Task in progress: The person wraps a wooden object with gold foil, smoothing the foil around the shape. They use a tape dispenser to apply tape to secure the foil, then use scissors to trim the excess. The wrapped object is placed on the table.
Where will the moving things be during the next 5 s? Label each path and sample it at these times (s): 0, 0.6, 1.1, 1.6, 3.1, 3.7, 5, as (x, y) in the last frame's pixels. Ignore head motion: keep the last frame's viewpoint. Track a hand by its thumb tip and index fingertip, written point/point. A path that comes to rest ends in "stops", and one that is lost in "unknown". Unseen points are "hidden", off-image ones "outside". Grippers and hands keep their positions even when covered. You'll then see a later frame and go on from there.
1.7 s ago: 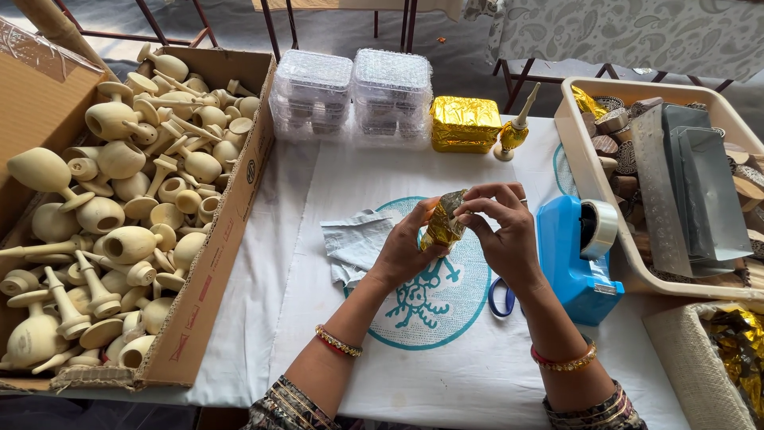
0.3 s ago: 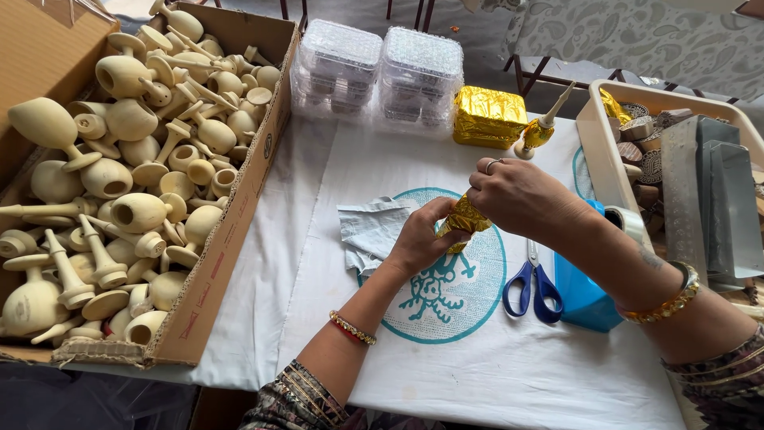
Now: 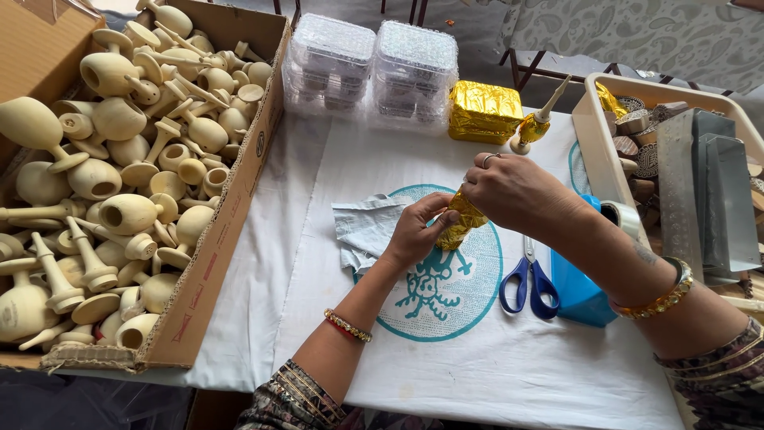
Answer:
right hand: (480, 199)/(481, 190) (475, 203)/(476, 192) (470, 218)/(479, 184) (482, 211)/(474, 209) (478, 208)/(484, 198) (473, 213)/(471, 205) (489, 204)/(479, 195)

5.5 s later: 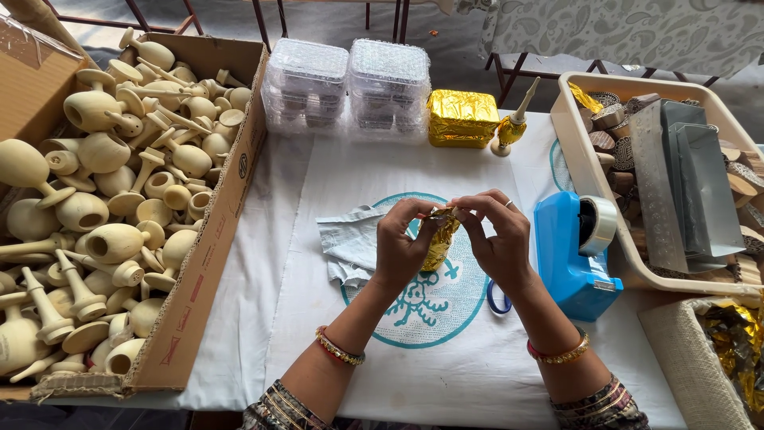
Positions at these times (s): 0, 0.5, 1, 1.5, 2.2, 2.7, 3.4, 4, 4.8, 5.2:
left hand: (441, 217)/(442, 210) (438, 211)/(437, 210) (441, 215)/(442, 212) (444, 217)/(438, 198) (443, 218)/(442, 215) (440, 216)/(439, 214) (444, 221)/(417, 168) (436, 210)/(443, 206) (453, 208)/(453, 207) (448, 229)/(452, 220)
right hand: (457, 212)/(455, 206) (445, 224)/(451, 209) (458, 214)/(457, 208) (456, 217)/(455, 203) (432, 268)/(449, 186) (423, 266)/(427, 235) (423, 263)/(426, 243) stops

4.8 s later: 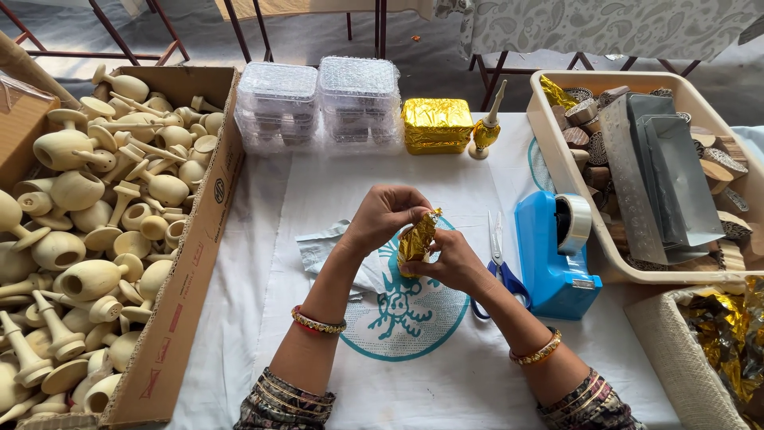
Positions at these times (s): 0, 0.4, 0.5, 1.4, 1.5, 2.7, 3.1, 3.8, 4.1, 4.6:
left hand: (428, 212)/(429, 211) (423, 234)/(427, 225) (422, 234)/(427, 224) (429, 228)/(430, 217) (428, 229)/(432, 212) (421, 221)/(427, 216) (424, 224)/(428, 218) stops
right hand: (404, 269)/(408, 249) (406, 269)/(407, 249) (405, 270)/(408, 249) (407, 269)/(409, 246) (407, 269)/(408, 244) (406, 267)/(419, 208) (431, 232)/(441, 224) (433, 219)/(434, 213) (434, 219)/(434, 215) (425, 234)/(423, 222)

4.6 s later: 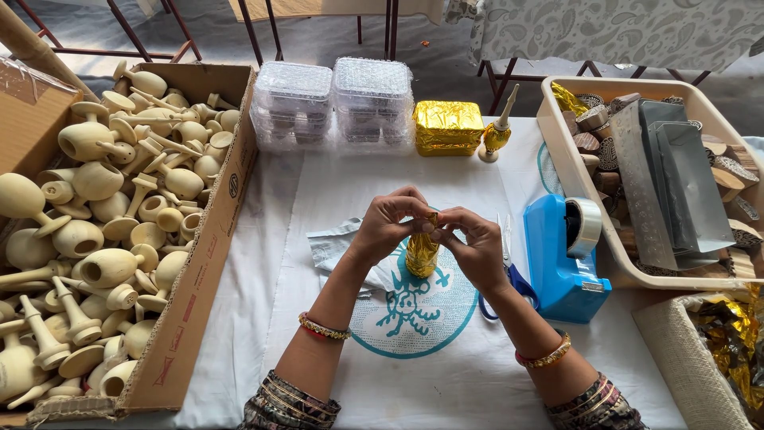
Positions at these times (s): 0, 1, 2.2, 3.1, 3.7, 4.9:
strip of clear tape: hidden hidden (579, 256) (582, 269) (586, 277) (427, 213)
left hand: (432, 228)/(434, 217) (428, 216)/(435, 195) (425, 215)/(433, 214) (424, 212)/(432, 211) (430, 210)/(436, 212) (430, 214)/(439, 213)
right hand: (433, 233)/(432, 222) (427, 228)/(429, 220) (590, 263)/(617, 236) (588, 302)/(606, 294) (588, 296)/(588, 293) (433, 214)/(432, 210)

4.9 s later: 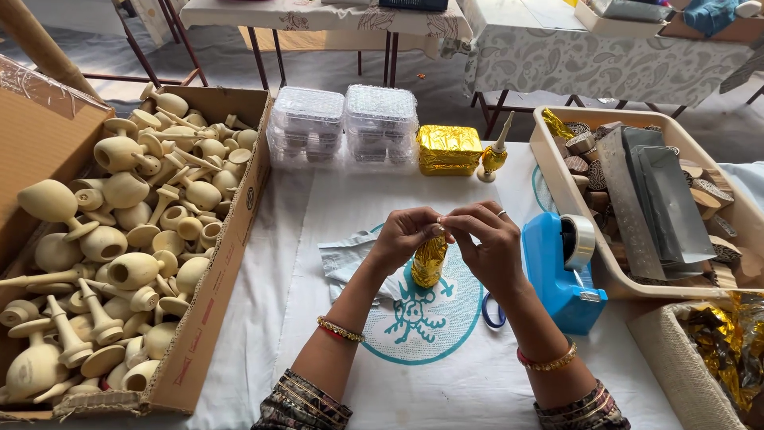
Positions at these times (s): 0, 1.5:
left hand: (440, 227)/(448, 227) (436, 235)/(442, 208)

